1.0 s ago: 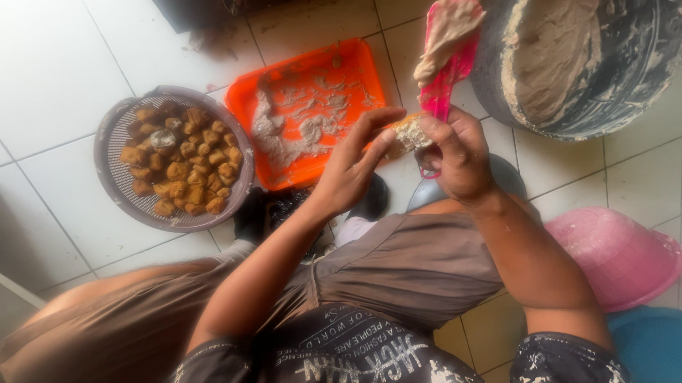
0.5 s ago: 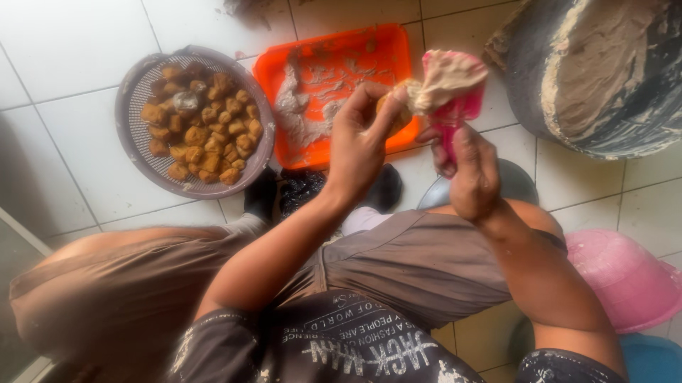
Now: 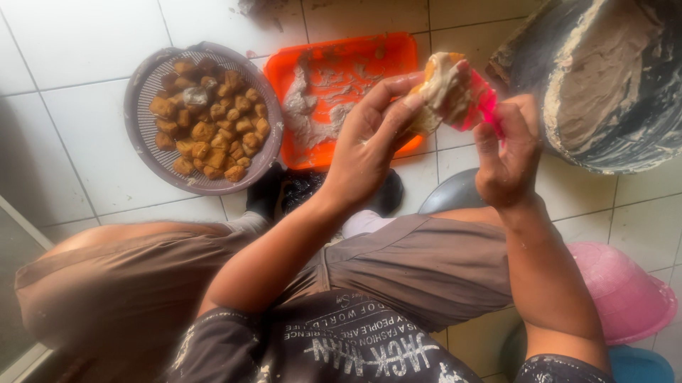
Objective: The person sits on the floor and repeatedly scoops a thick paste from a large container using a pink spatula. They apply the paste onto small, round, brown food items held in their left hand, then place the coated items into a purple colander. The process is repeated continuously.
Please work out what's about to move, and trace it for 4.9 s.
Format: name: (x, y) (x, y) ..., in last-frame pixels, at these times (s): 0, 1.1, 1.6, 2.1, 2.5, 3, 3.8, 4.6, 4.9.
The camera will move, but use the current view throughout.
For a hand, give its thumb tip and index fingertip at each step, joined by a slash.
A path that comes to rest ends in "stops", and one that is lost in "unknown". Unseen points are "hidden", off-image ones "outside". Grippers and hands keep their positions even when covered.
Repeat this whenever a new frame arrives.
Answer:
pink spatula: (474, 103) (450, 116) (447, 122) (414, 130) (456, 87) (461, 75) (367, 117) (352, 109) (367, 105)
brown fried tofu piece: (430, 94) (395, 95) (399, 106) (387, 91) hidden hidden hidden hidden hidden
left hand: (414, 108)/(429, 83) (401, 91)/(395, 75) (414, 115)/(404, 90) (402, 108)/(390, 84) (313, 56)/(312, 50) outside (245, 139)/(224, 115) (232, 148)/(215, 128) (258, 135)/(246, 128)
right hand: (480, 123)/(477, 120) (461, 136)/(474, 131) (460, 141)/(458, 142) (439, 145)/(421, 159) (467, 121)/(445, 129) (471, 106)/(438, 120) (374, 125)/(375, 118) (353, 113)/(354, 127) (376, 120)/(379, 121)

